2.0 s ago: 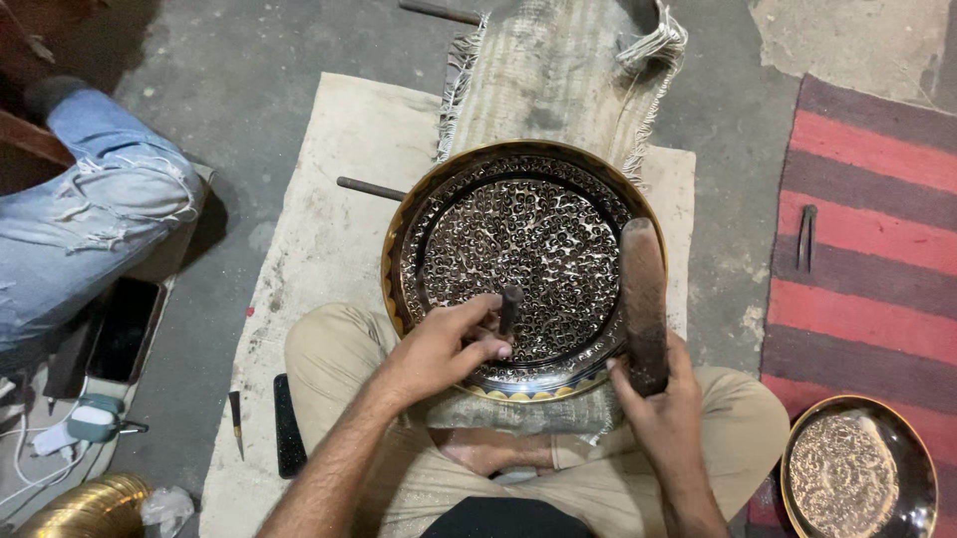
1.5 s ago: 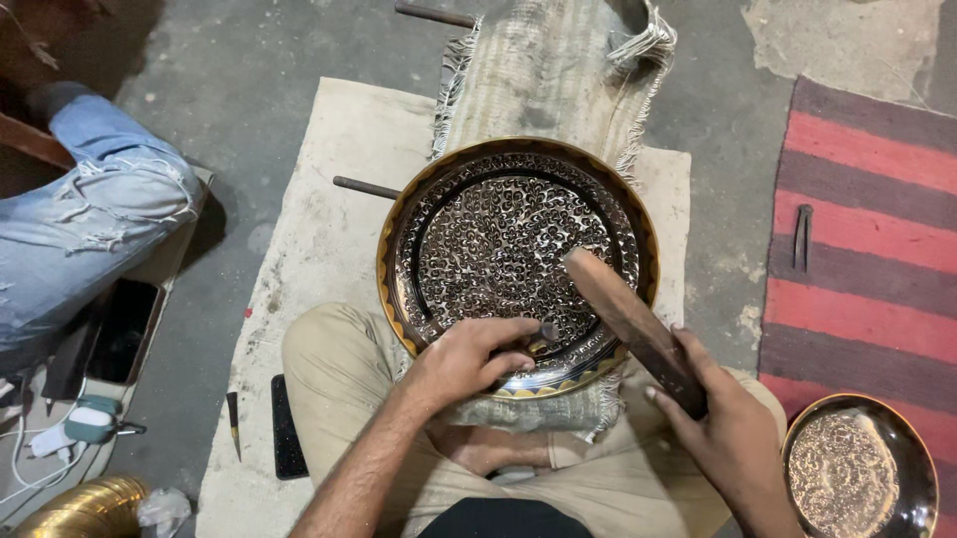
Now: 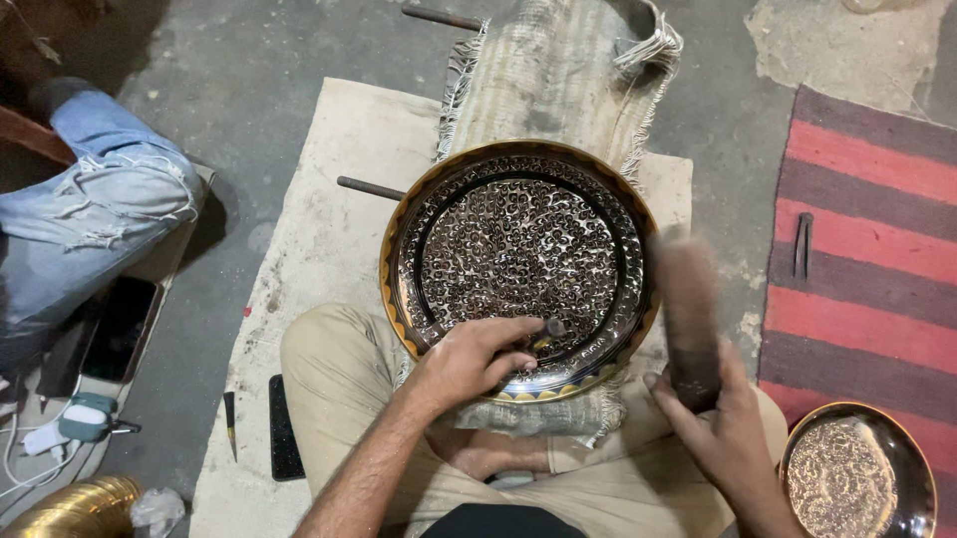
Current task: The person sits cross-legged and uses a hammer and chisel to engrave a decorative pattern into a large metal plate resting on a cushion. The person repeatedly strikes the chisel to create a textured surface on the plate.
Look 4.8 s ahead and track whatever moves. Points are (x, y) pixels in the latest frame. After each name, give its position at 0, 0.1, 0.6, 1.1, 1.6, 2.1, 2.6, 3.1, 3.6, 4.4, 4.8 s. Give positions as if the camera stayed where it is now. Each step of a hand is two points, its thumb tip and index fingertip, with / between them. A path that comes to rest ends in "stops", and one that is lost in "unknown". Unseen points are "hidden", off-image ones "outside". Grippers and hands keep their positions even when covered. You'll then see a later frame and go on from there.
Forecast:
wooden mallet stick: (689, 321) (611, 338) (665, 353) (638, 378) (763, 359) (614, 363) (664, 360) (616, 372) (623, 369) (580, 339) (624, 329)
metal chisel: (549, 333) (541, 337) (551, 341) (548, 341) (550, 345) (540, 351) (543, 348) (541, 349) (529, 343) (518, 346) (529, 339)
left hand: (535, 362)/(541, 320) (534, 362)/(542, 321) (533, 367)/(545, 328) (533, 368)/(546, 330) (535, 372)/(545, 331) (533, 374)/(544, 336) (523, 371)/(537, 334) (522, 371)/(537, 336) (516, 370)/(528, 330) (514, 368)/(522, 337) (515, 365)/(526, 323)
right hand: (655, 391)/(687, 329) (654, 396)/(684, 331) (661, 432)/(678, 365) (690, 460)/(696, 383) (665, 425)/(699, 377) (670, 427)/(682, 360) (672, 428)/(685, 366) (654, 436)/(669, 378) (646, 440)/(671, 378) (637, 398)/(642, 335) (630, 399)/(655, 338)

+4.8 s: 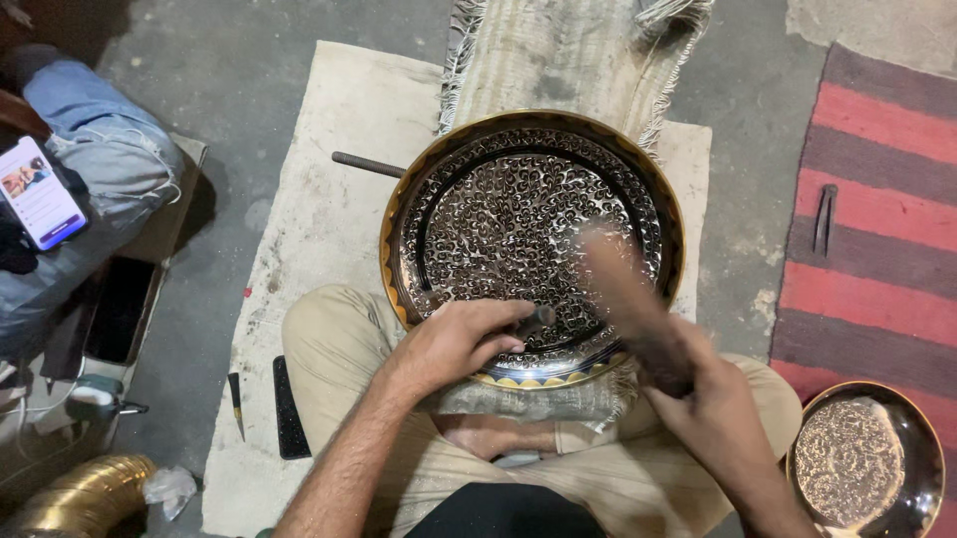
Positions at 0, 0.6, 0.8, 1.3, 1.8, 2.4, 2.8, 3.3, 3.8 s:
wooden mallet stick: (636, 309) (608, 339) (620, 342) (683, 363) (661, 374) (664, 369) (654, 340) (663, 235) (725, 286)
metal chisel: (537, 320) (528, 327) (540, 322) (506, 315) hidden hidden hidden (640, 472) (557, 326)
left hand: (522, 347)/(533, 304) (523, 349)/(536, 315) (523, 349)/(536, 316) (504, 344)/(514, 299) (550, 486)/(579, 450) (612, 474)/(655, 440) (622, 454)/(669, 422) (559, 480)/(605, 435) (538, 353)/(552, 312)
right hand: (640, 380)/(667, 319) (656, 397)/(677, 337) (661, 407)/(680, 346) (687, 434)/(717, 377) (652, 441)/(682, 392) (650, 438)/(678, 386) (637, 407)/(661, 361) (644, 307)/(681, 265) (671, 361)/(703, 342)

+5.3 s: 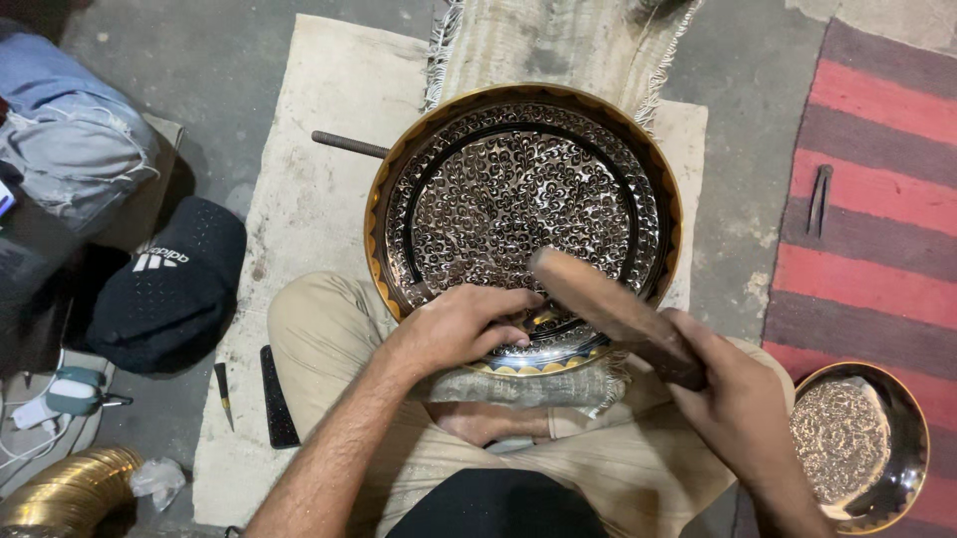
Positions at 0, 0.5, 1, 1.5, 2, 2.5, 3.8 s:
wooden mallet stick: (618, 317) (669, 311) (642, 312) (658, 264) (583, 302) (584, 309) (648, 346)
metal chisel: (543, 317) (550, 310) (531, 302) (533, 304) (526, 314) (527, 315) (517, 298)
left hand: (527, 341)/(541, 302) (527, 340)/(541, 299) (523, 335)/(527, 289) (521, 334)/(528, 291) (521, 335)/(521, 305) (518, 335)/(519, 306) (514, 338)/(507, 301)
right hand: (662, 383)/(673, 322) (663, 379)/(682, 321) (660, 391)/(685, 322) (639, 351)/(667, 306) (646, 357)/(654, 291) (659, 370)/(663, 291) (645, 426)/(682, 353)

